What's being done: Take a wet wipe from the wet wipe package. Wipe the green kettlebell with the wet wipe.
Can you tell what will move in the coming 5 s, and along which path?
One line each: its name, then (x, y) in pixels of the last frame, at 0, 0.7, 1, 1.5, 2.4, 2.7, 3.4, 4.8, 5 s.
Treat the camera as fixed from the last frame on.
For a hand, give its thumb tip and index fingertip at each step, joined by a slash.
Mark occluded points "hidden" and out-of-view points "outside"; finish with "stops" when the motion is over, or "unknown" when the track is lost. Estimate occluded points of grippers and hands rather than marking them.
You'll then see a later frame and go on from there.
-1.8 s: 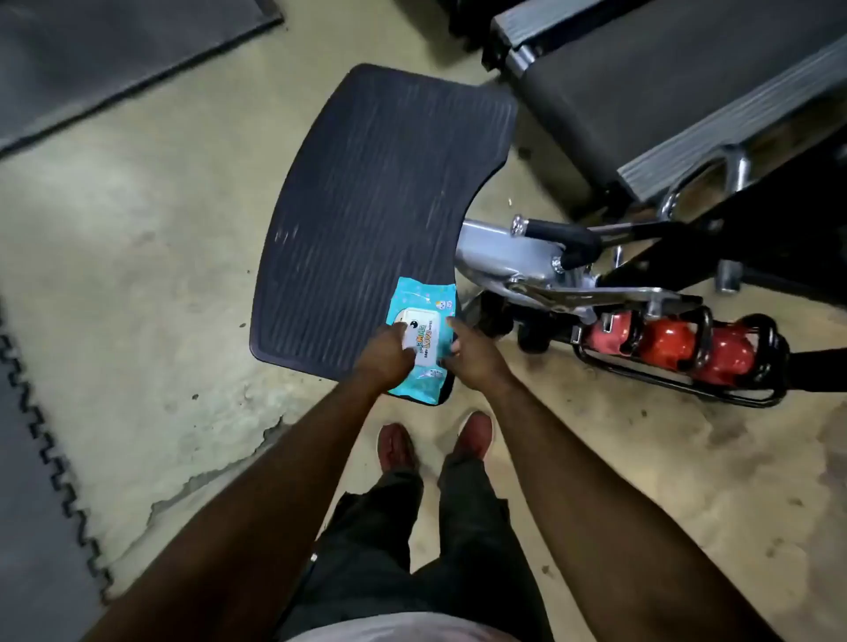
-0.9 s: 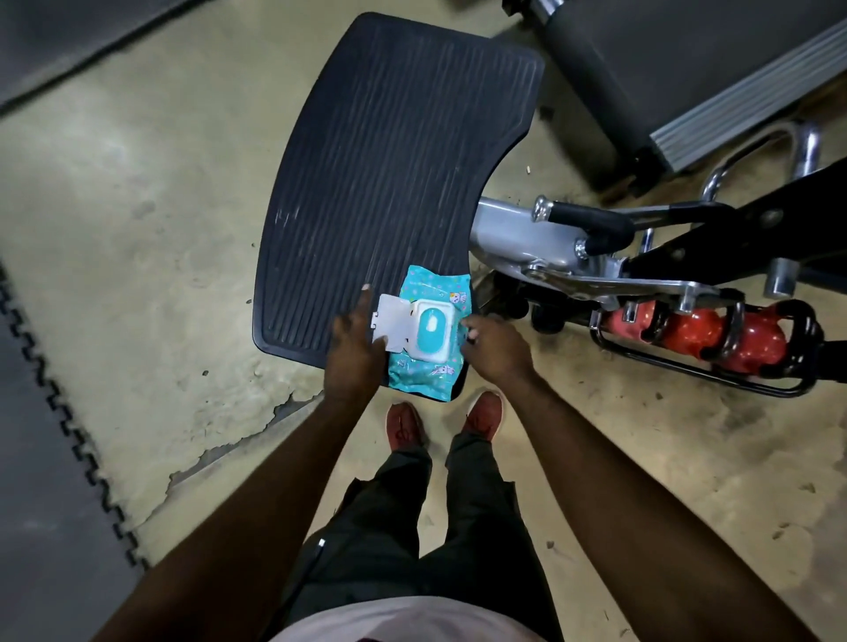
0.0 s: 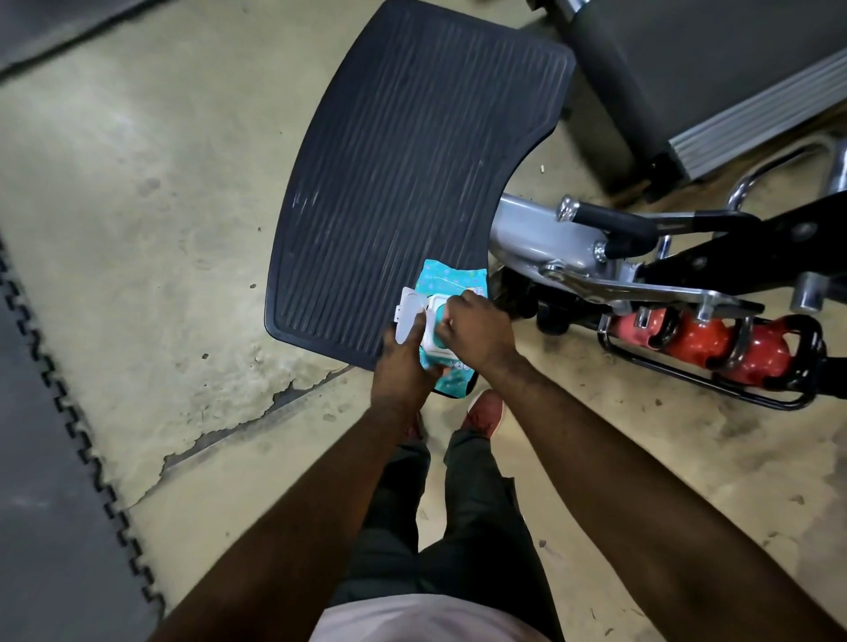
turquoise wet wipe package: (447, 327) (448, 327) (446, 327) (449, 328) (447, 335) (451, 299) stops
white wet wipe: hidden hidden hidden (454, 320) (519, 315) (657, 363) outside outside outside
left hand: (448, 360)/(420, 310) (454, 344)/(430, 305) (456, 340)/(428, 299) (459, 345)/(429, 300) (451, 321)/(439, 291) (669, 333)/(686, 286) outside outside outside
right hand: (441, 320)/(451, 313) (451, 322)/(453, 305) (451, 321)/(452, 314) (459, 322)/(458, 321) (564, 301)/(563, 304) (717, 334)/(736, 334) outside outside outside

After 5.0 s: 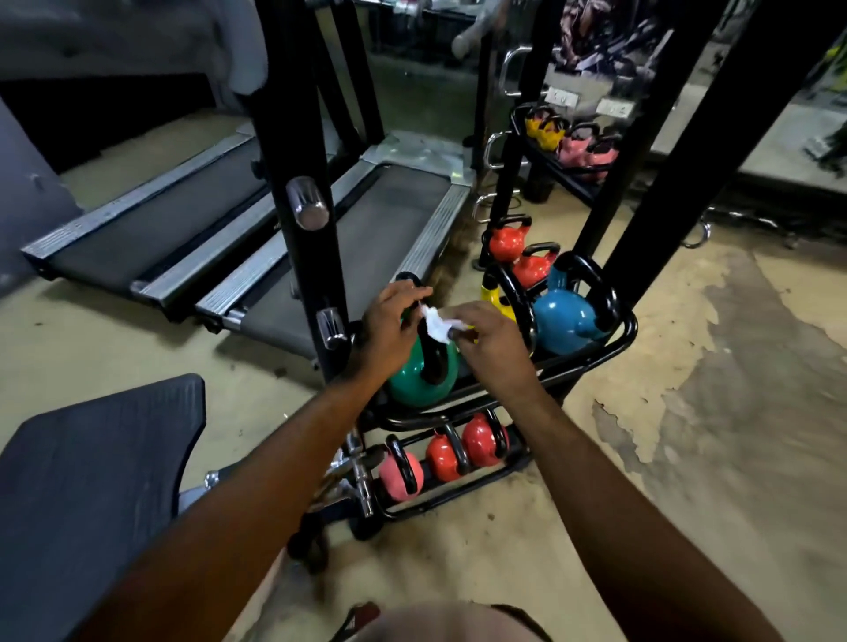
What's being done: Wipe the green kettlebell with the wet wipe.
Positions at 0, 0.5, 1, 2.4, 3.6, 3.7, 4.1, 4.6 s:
white wet wipe: (441, 326) (420, 353) (415, 362) (437, 353) (437, 382) (437, 378) (433, 357) (454, 348)
left hand: (415, 313)/(424, 294) (424, 307)/(424, 291) (424, 304)/(424, 289) (425, 304)/(423, 289) (423, 306)/(424, 289) (423, 306)/(424, 291) (433, 300)/(429, 287) (433, 299)/(429, 284)
right hand: (457, 332)/(443, 312) (425, 361)/(424, 343) (423, 364)/(427, 362) (425, 349)/(438, 354) (431, 386)/(448, 390) (430, 378)/(447, 383) (426, 377)/(430, 358) (452, 364)/(456, 372)

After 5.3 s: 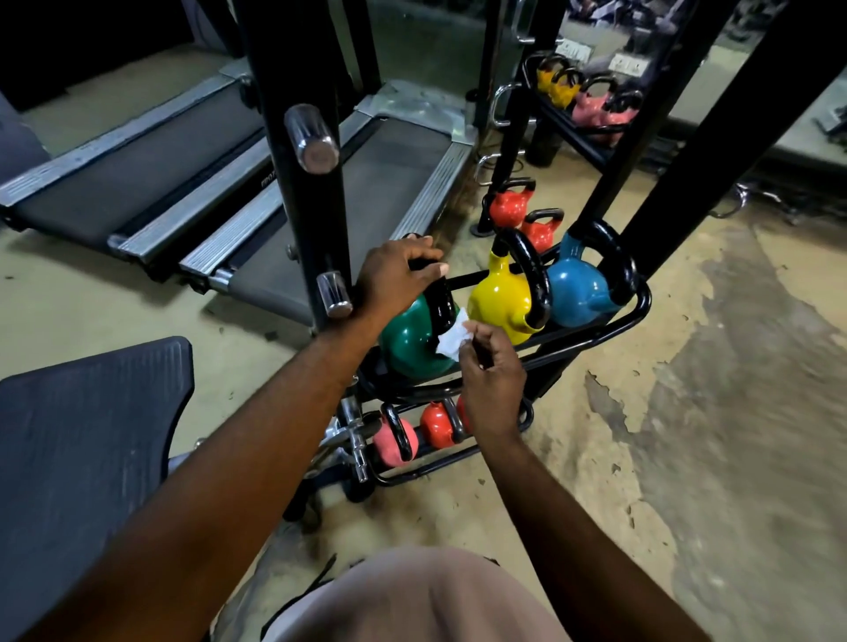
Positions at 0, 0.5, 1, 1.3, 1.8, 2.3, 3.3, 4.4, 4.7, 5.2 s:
white wet wipe: (454, 338) (438, 305) (451, 299) (440, 290) (446, 279) (428, 276) (415, 243) (420, 234) (419, 234) (411, 236)
left hand: (445, 266)/(439, 249) (443, 264)/(440, 251) (416, 260)/(436, 246) (414, 261)/(432, 246) (401, 274)/(411, 237) (440, 335)/(443, 300) (451, 305)/(447, 286) stops
right hand: (466, 342)/(464, 323) (444, 310)/(444, 296) (465, 306)/(459, 288) (445, 296)/(441, 284) (447, 278)/(444, 273) (430, 275)/(430, 271) (429, 248)/(427, 240) (429, 238)/(428, 232) (428, 237)/(428, 233) (419, 240)/(423, 236)

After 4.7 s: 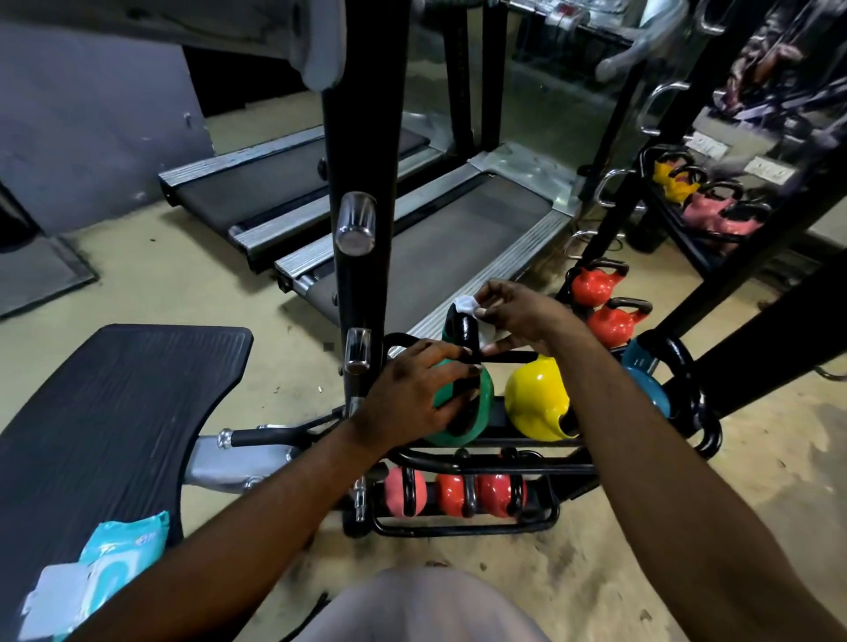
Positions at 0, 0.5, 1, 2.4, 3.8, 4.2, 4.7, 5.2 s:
left hand: (472, 388)/(475, 366) (474, 388)/(476, 364) (474, 304)/(466, 298) (475, 374)/(482, 350) (473, 364)/(477, 343) (474, 366)/(478, 341) (477, 390)/(480, 360) (474, 396)/(478, 366)
right hand: (475, 311)/(476, 308) (467, 311)/(471, 309) (475, 311)/(476, 302) (459, 302)/(460, 299) (421, 298)/(430, 303) (477, 310)/(476, 308) (455, 292)/(458, 296) (443, 313)/(450, 311)

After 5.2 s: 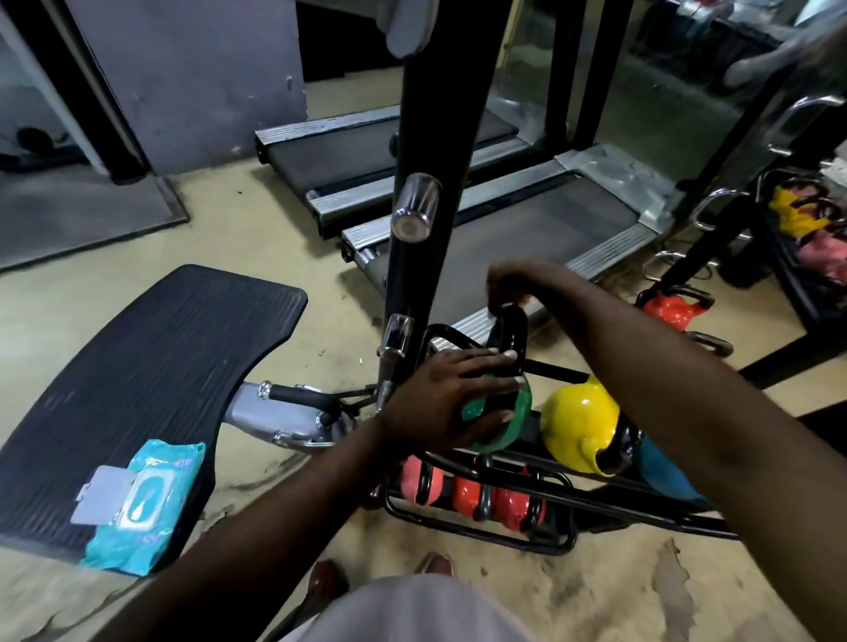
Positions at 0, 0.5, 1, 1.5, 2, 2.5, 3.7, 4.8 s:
white wet wipe: hidden hidden hidden (501, 318) (518, 338) hidden (509, 369) (525, 371)
left hand: (508, 410)/(519, 379) (504, 412)/(518, 378) (502, 412)/(515, 390) (501, 412)/(512, 386) (483, 419)/(505, 395) (483, 430)/(504, 404) (469, 447)/(492, 418) (522, 336)/(525, 319)
right hand: (494, 315)/(501, 314) (524, 330)/(520, 327) (480, 302)/(487, 328) (502, 313)/(510, 311) (515, 339)/(522, 340) (487, 339)/(493, 325) (514, 367)/(525, 375) (526, 374)/(519, 378)

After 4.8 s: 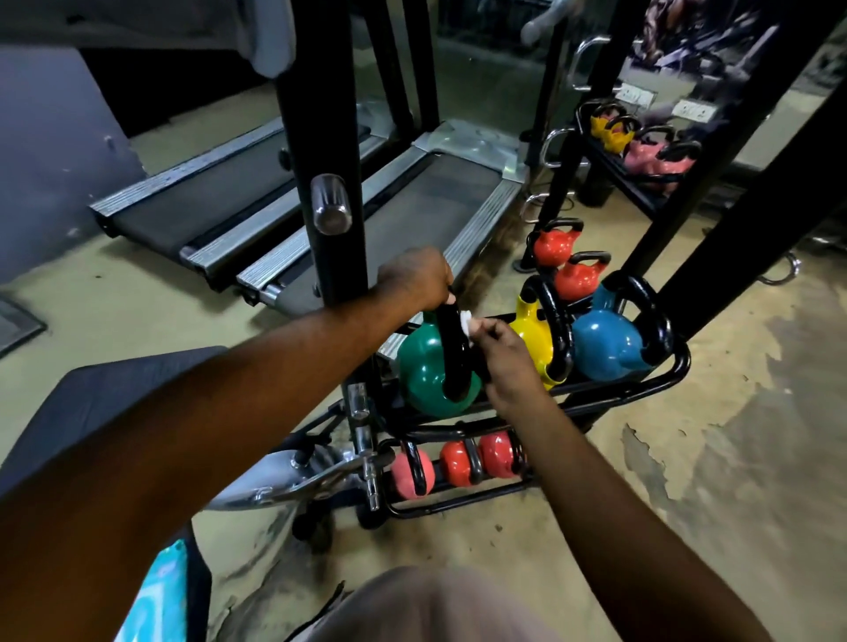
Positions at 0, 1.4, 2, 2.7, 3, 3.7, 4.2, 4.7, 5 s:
white wet wipe: (466, 323) (456, 364) (469, 362) (459, 358) (451, 357) (439, 385) (472, 370) (459, 348) (478, 345)
left hand: (451, 297)/(448, 282) (449, 309)/(455, 295) (452, 309)/(456, 294) (463, 311)/(456, 293) (458, 317)/(455, 296) stops
right hand: (467, 326)/(463, 331) (458, 370)/(462, 358) (475, 361)/(473, 349) (468, 390)/(448, 381) (466, 348)/(460, 346) (448, 403)/(441, 394) (470, 379)/(467, 370) (467, 349)/(469, 338) (481, 341)/(481, 333)

